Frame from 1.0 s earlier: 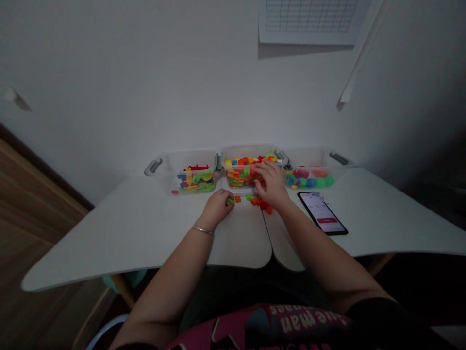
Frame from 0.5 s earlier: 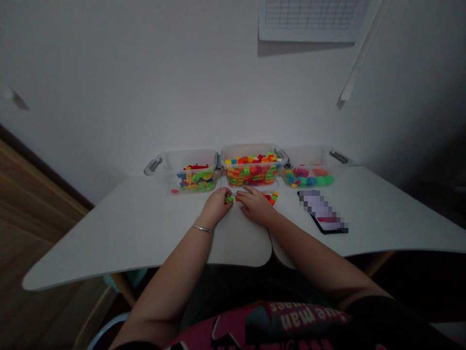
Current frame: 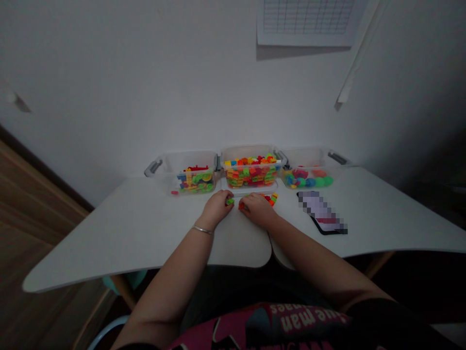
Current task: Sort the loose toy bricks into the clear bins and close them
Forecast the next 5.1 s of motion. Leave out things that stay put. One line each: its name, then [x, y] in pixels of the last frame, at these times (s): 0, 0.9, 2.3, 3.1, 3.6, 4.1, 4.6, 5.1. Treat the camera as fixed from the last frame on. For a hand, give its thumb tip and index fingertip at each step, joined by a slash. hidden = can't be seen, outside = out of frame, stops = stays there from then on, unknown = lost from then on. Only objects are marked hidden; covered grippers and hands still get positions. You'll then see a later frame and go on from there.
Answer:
orange toy brick: [241, 205] [269, 163] hidden hidden hidden hidden hidden hidden
green toy brick: [230, 201] [231, 201] [232, 200] [239, 198] [244, 198] [265, 168] hidden hidden
left hand: [230, 204]/[233, 197] [232, 204]/[234, 198] [233, 205]/[234, 199] [237, 202]/[239, 197] [240, 204]/[241, 196] [239, 205]/[240, 198] [239, 202]/[241, 200] [236, 203]/[239, 190]
right hand: [242, 209]/[241, 207] [267, 165]/[264, 162] [255, 171]/[259, 161] [240, 199]/[244, 192] [241, 200]/[247, 197] [263, 172]/[263, 165] [260, 165]/[257, 162] [256, 178]/[259, 159]

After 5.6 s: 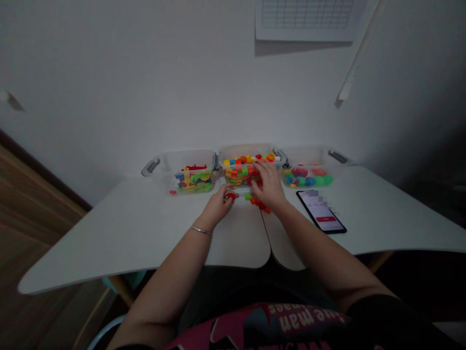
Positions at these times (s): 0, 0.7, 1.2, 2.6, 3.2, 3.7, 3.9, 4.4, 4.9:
red toy brick: [232, 196] [237, 203] [245, 195] hidden hidden hidden hidden hidden hidden
green toy brick: [248, 196] [248, 196] [248, 196] [248, 196] [248, 196] [246, 199] [242, 200] [239, 203] [238, 201]
orange toy brick: [253, 201] [253, 201] [253, 201] [253, 201] hidden hidden hidden [244, 204] [240, 205]
left hand: [233, 197]/[234, 186] [239, 203]/[237, 187] [234, 201]/[238, 190] [233, 201]/[238, 196] [232, 199]/[236, 194] [232, 198]/[236, 194] [232, 199]/[237, 194] [231, 204]/[238, 195] [237, 206]/[240, 200]
right hand: [253, 183]/[251, 165] [239, 207]/[232, 202] [245, 198]/[239, 195] [259, 171]/[260, 161] [246, 200]/[242, 194] [247, 203]/[246, 200] [245, 204]/[243, 202] [240, 209]/[243, 206] [242, 205]/[243, 205]

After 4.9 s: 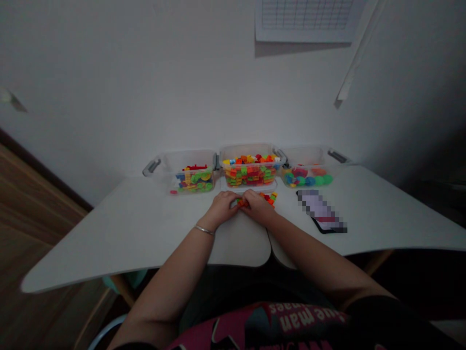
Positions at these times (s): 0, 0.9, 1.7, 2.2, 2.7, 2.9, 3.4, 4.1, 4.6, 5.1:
green toy brick: [239, 200] [240, 200] [240, 201] [239, 200] [238, 203] [240, 204] [250, 197] hidden hidden hidden
orange toy brick: [241, 204] [239, 205] [237, 205] [236, 205] [232, 202] [232, 203] [232, 203] [232, 203] [231, 201] [235, 197]
left hand: [238, 206]/[241, 199] [235, 204]/[239, 202] [234, 205]/[238, 203] [235, 204]/[236, 202] [230, 201]/[231, 201] [229, 202]/[231, 202] [228, 202]/[231, 202] [229, 201]/[232, 199] [232, 203]/[233, 198] [236, 199]/[235, 188]
right hand: [243, 205]/[244, 205] [254, 179]/[252, 181] [255, 169]/[257, 164] [261, 167]/[257, 162] [242, 205]/[233, 200] [243, 205]/[235, 202] [246, 198]/[244, 196] [257, 170]/[256, 161] [258, 177]/[257, 157] [245, 192]/[242, 183]

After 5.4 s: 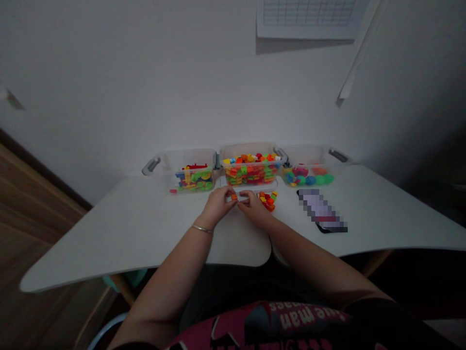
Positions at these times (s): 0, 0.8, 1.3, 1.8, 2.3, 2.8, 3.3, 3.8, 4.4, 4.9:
orange toy brick: [234, 197] [241, 200] [253, 183] [272, 158] hidden hidden hidden hidden hidden hidden
orange toy brick: hidden hidden hidden hidden hidden hidden [259, 198] [257, 193] [248, 193] [263, 156]
left hand: [235, 200]/[235, 195] [239, 205]/[240, 200] [237, 210]/[239, 202] [236, 209]/[238, 201] [236, 209]/[238, 201] [236, 209]/[238, 202] [236, 209]/[237, 201] [235, 206]/[237, 202] stops
right hand: [237, 202]/[239, 194] [240, 202]/[243, 199] [250, 185]/[251, 182] [269, 161]/[265, 157] [257, 173]/[256, 161] [255, 190]/[253, 188] [258, 199]/[260, 194] [257, 197]/[256, 192] [248, 194]/[247, 191] [265, 158]/[258, 155]

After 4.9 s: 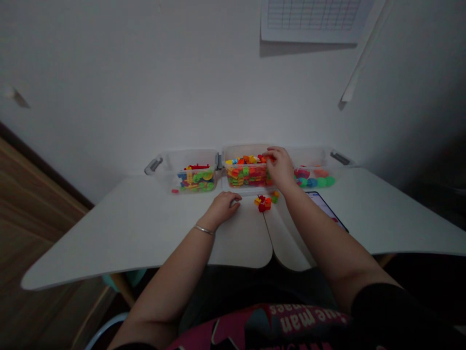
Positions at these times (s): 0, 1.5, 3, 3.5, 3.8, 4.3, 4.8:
yellow toy brick: [257, 202] [259, 201] [247, 202] stops
red toy brick: [262, 198] [263, 201] [274, 150] hidden hidden hidden hidden
right hand: [269, 158]/[262, 156] [259, 201]/[259, 191] [266, 159]/[263, 147] [257, 164]/[256, 161] [255, 166]/[255, 158] [256, 198]/[250, 188] [257, 202]/[255, 196]

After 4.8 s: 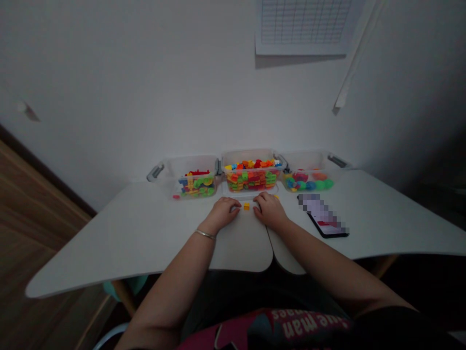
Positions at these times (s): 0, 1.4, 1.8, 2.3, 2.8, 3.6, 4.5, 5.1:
red toy brick: hidden [255, 199] [265, 170] [258, 165] hidden hidden hidden hidden
orange toy brick: [267, 207] [267, 207] [267, 207] [267, 207] [267, 207] [267, 207] [263, 205] [267, 194]
right hand: [255, 207]/[254, 201] [252, 197]/[255, 204] [268, 175]/[262, 175] [263, 167]/[253, 167] [258, 169]/[257, 165] [268, 206]/[272, 189] [261, 205]/[258, 201] [266, 193]/[262, 191]

